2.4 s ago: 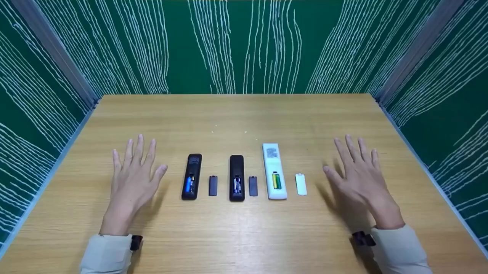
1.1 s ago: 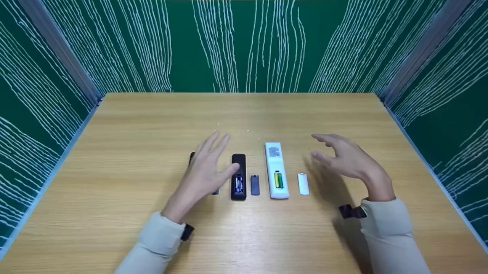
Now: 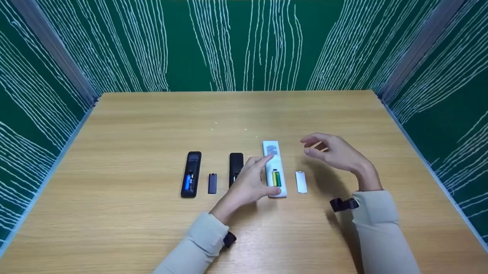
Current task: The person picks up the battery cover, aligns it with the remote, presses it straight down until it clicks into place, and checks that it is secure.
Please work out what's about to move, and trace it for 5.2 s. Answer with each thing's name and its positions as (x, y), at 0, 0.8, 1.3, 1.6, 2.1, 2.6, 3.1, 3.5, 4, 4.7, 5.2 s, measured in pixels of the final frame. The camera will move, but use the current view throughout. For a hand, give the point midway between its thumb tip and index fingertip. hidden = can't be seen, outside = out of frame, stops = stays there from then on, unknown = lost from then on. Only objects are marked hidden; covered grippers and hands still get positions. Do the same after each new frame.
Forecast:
white battery cover: (301, 182) (301, 182) (301, 182) (301, 182) (301, 182) (301, 182) (301, 182) (301, 181) (300, 178) (296, 168) (286, 167)
right hand: (312, 145) (310, 154) (308, 159) (307, 161) (308, 167) (307, 172) (309, 174) (309, 173) (308, 168) (305, 157) (297, 156)

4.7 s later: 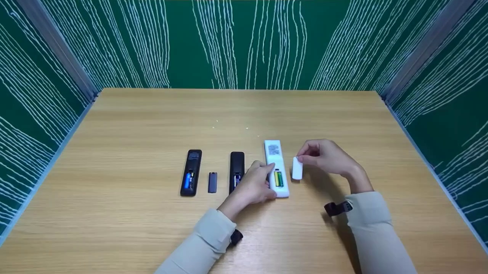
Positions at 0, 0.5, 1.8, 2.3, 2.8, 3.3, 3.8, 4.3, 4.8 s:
white battery cover: (297, 168) (287, 167) (279, 175) stops
right hand: (307, 158) (299, 156) (291, 163) (290, 165) stops

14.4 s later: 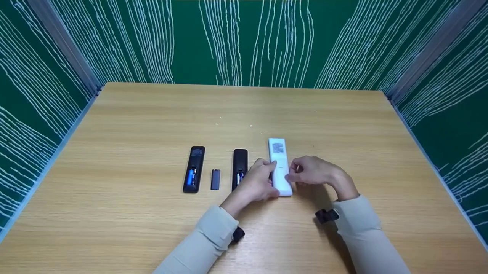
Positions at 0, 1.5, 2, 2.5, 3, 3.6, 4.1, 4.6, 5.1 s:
left hand: (286, 175) (286, 175) (286, 175) (286, 175) (284, 171) (281, 161) (280, 158) (274, 149) (263, 151)
right hand: (300, 176) (299, 178) (298, 174) (298, 172) (301, 164) (301, 157) (302, 155) (303, 150) (296, 146)

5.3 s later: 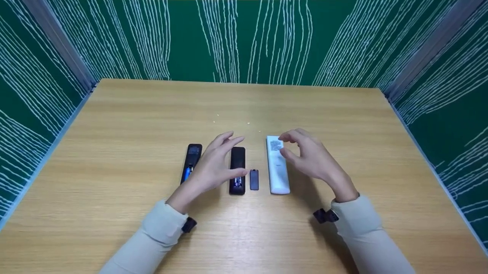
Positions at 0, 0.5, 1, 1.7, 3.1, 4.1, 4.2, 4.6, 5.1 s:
left hand: (255, 152) (248, 165) (248, 168) (249, 172) stops
right hand: (289, 144) (275, 149) (270, 149) (267, 153) (263, 167) (263, 170) (263, 171) (262, 170) (261, 165)

